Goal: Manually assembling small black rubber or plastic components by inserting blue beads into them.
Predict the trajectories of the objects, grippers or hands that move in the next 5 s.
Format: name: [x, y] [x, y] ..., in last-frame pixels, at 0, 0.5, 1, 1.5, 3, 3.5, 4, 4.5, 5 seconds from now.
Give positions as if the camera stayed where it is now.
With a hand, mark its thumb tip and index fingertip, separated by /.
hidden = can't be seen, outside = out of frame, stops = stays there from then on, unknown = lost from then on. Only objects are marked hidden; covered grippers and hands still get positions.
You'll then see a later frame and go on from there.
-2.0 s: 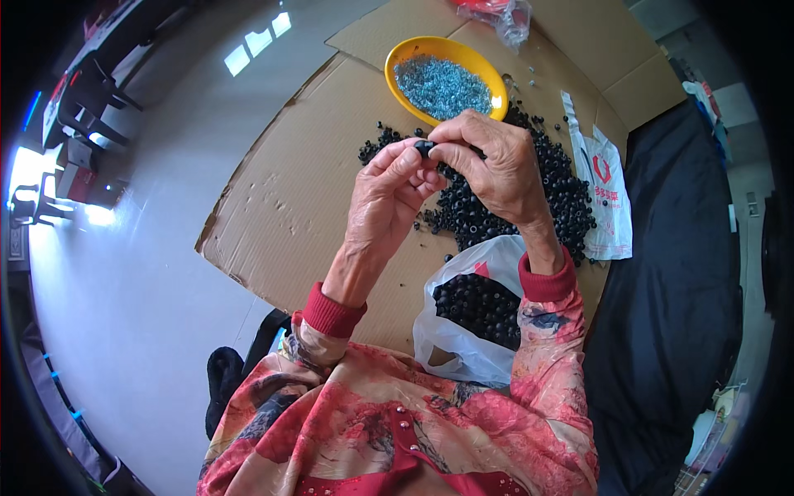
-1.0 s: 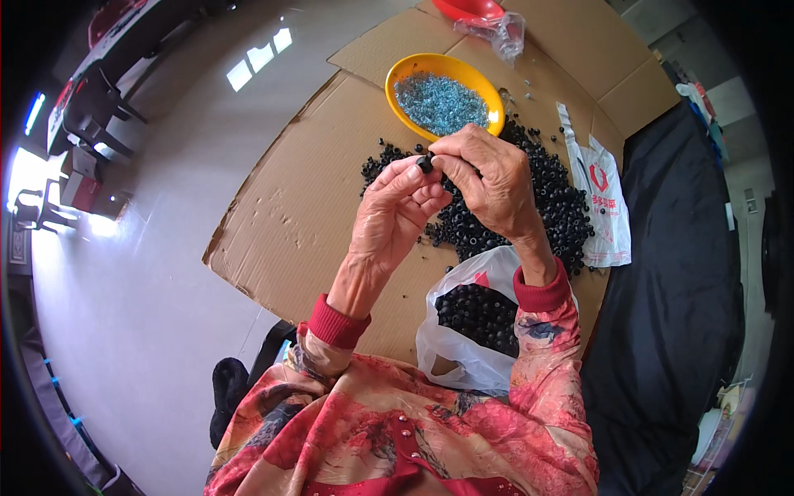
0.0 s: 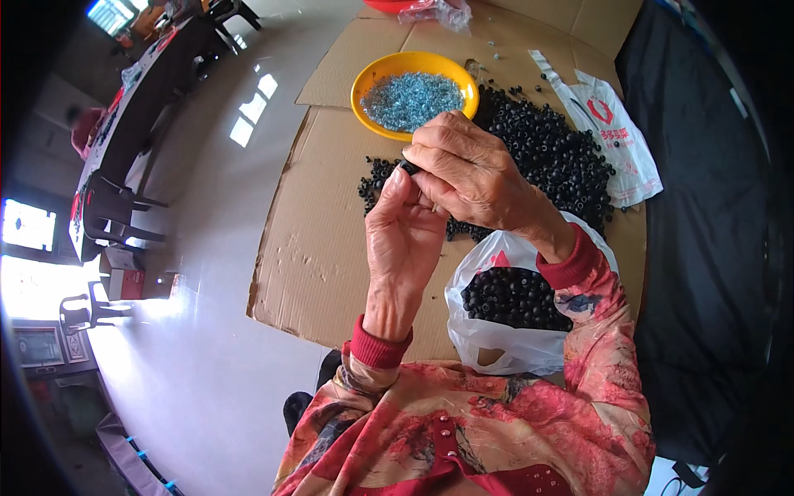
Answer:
white plastic bag of black parts: [515, 299] [515, 299] [515, 299] [545, 297] [515, 308] stops
round black plastic component: [408, 167] [447, 157] hidden hidden hidden hidden hidden hidden hidden
round black plastic shell: hidden hidden hidden hidden [425, 174] [422, 175] [408, 185] [418, 202] [353, 199]
left hand: [387, 178]/[406, 165] [385, 172]/[407, 158] [422, 240]/[425, 226] [490, 307]/[493, 298] [423, 191]/[419, 185] [420, 184]/[414, 170] [399, 192]/[407, 175] [407, 203]/[420, 189] [342, 207]/[351, 198]
right hand: [417, 185]/[413, 159] [454, 168]/[455, 143] [511, 245]/[502, 217] [518, 209]/[513, 199] [429, 172]/[430, 170] [429, 172]/[425, 173] [428, 186]/[418, 165] [424, 209]/[407, 197] [424, 181]/[422, 176]

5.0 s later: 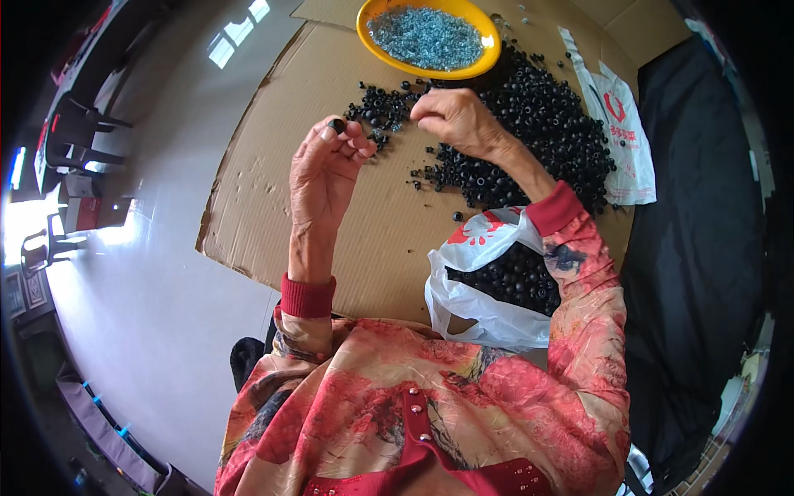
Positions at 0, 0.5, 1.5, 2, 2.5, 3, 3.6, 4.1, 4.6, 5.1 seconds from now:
round black plastic shell: [337, 125] [342, 127] [387, 175] hidden hidden hidden [386, 178] stops
left hand: [323, 132]/[336, 123] [329, 135]/[340, 124] [389, 181]/[385, 169] [415, 169]/[397, 146] [407, 132]/[405, 118] [410, 118]/[410, 112] [355, 132]/[372, 134] [393, 188]/[385, 164] [388, 185]/[386, 168] [387, 188]/[388, 166]
right hand: [420, 121]/[419, 116] [408, 132]/[412, 128] [421, 117]/[416, 108] [422, 121]/[419, 111] [420, 119]/[420, 110] [424, 111]/[421, 102] [431, 110]/[427, 103] [462, 113]/[459, 107] [491, 122]/[487, 118] [488, 138]/[481, 131]

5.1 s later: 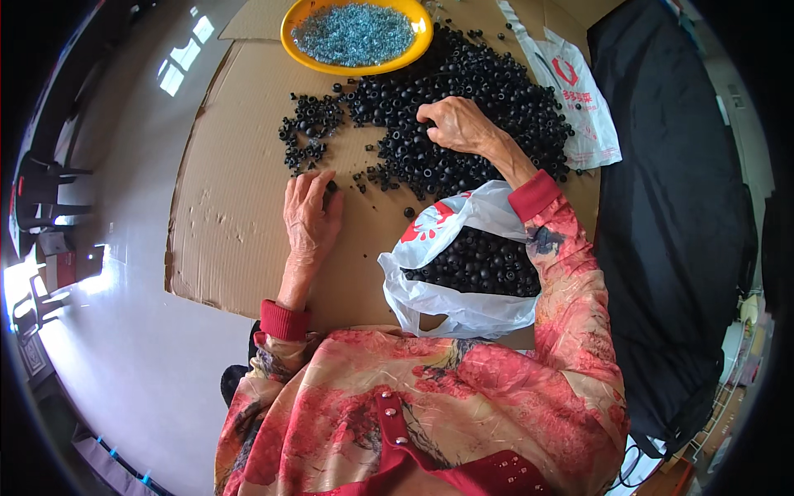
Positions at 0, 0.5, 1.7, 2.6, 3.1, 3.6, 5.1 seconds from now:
round black plastic shell: [331, 186] [331, 186] [331, 186] [331, 186] [331, 186] [331, 183] [317, 140]
left hand: [336, 195]/[333, 174] [333, 195]/[332, 173] [338, 196]/[327, 173] [338, 195]/[332, 180] [335, 192]/[329, 179] [335, 192]/[329, 178] [300, 147]/[318, 118]
right hand: [434, 126]/[426, 119] [433, 130]/[426, 121] [439, 126]/[438, 129] [398, 112]/[390, 103] [377, 121]/[377, 117] [376, 114]/[373, 112] [363, 133]/[353, 118]

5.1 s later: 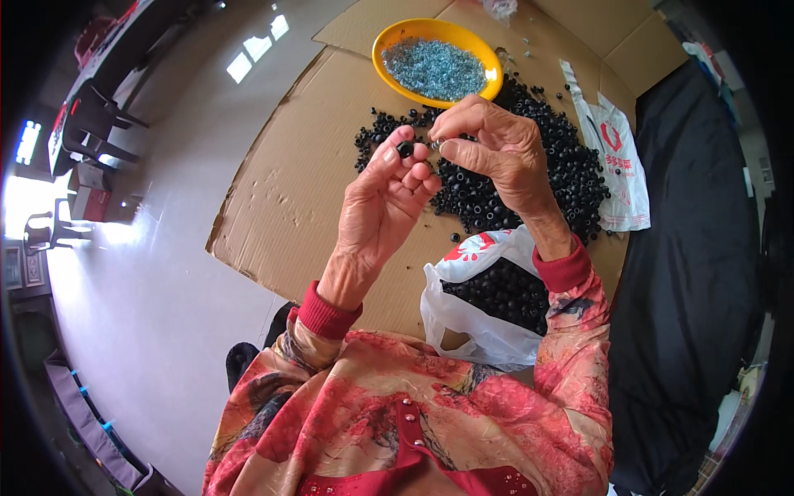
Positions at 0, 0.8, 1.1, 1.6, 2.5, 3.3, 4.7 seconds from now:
round black plastic shell: [404, 149] [414, 154] [403, 136] [354, 129] [421, 126] [432, 117] [434, 120]
small blue bead: [434, 145] [416, 147] hidden hidden hidden hidden hidden
small black plastic cap: hidden hidden hidden hidden [469, 109] [443, 104] [443, 115]
left hand: [388, 151]/[406, 132] [390, 152]/[416, 152] [385, 133]/[409, 133] [338, 134]/[355, 130] [405, 129]/[424, 130] [405, 122]/[436, 117] [413, 125]/[432, 119]
right hand: [446, 152]/[439, 138] [425, 154]/[419, 139] [411, 146]/[412, 127] [442, 151]/[444, 148] [480, 105]/[468, 97] [450, 112]/[444, 95] [452, 115]/[441, 106]

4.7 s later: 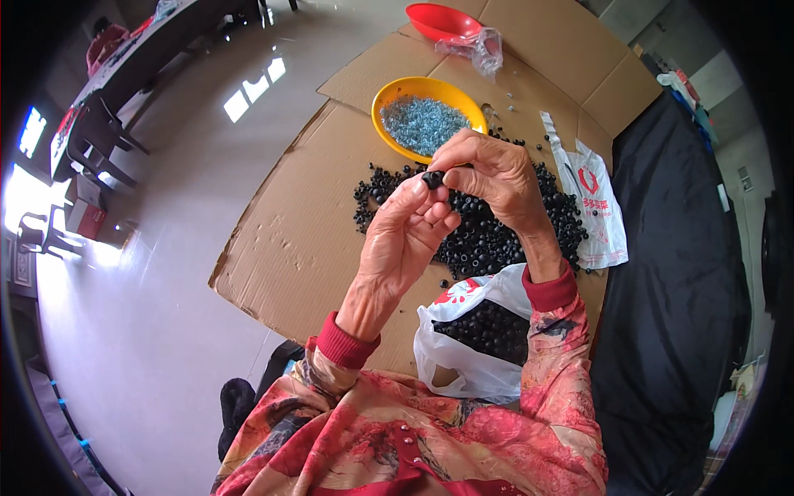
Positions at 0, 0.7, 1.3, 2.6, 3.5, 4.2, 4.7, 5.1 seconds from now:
left hand: [412, 184]/[428, 179] [419, 185]/[434, 175] [415, 184]/[429, 172] [398, 177]/[420, 179] [367, 225]/[377, 224] [401, 216]/[408, 201] [397, 210]/[414, 207] [399, 215]/[414, 213]
right hand: [446, 176]/[438, 168] [452, 172]/[444, 161] [446, 189]/[446, 161] [438, 191]/[441, 170] [426, 213]/[428, 205] [417, 214]/[419, 202] [419, 217]/[415, 203] [418, 225]/[414, 206]

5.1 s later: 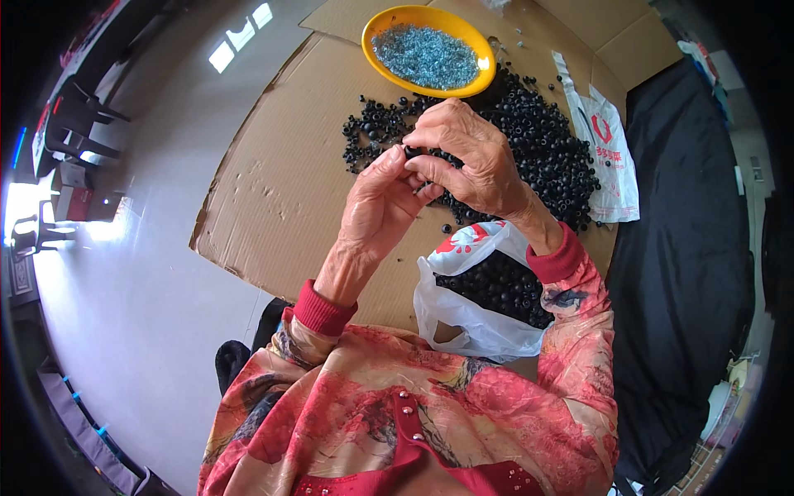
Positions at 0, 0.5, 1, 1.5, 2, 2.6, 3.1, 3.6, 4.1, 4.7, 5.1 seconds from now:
round black plastic shell: [411, 151] [435, 189] [364, 167] [367, 153] [414, 146] [327, 132] [341, 136] [401, 118] [452, 136] [458, 130] [465, 134]
small blue bead: hidden hidden hidden [394, 126] [418, 140] hidden hidden hidden hidden hidden hidden
small black plastic cap: hidden hidden hidden hidden hidden hidden hidden [436, 113] [456, 120] [483, 130] [486, 132]
left hand: [394, 151]/[413, 149] [422, 184]/[434, 187] [353, 170]/[365, 169] [351, 157]/[372, 150] [397, 148]/[416, 142] [315, 139]/[332, 133] [328, 141]/[345, 137] [385, 123]/[408, 116] [438, 140]/[455, 126] [442, 134]/[466, 125] [451, 134]/[468, 124]
right hand: [418, 164]/[413, 141] [439, 193]/[438, 179] [395, 145]/[394, 140] [401, 131]/[398, 126] [426, 146]/[422, 134] [442, 122]/[434, 116] [420, 152]/[421, 150] [442, 120]/[448, 113] [475, 136]/[481, 130] [489, 137]/[489, 123] [492, 140]/[500, 128]

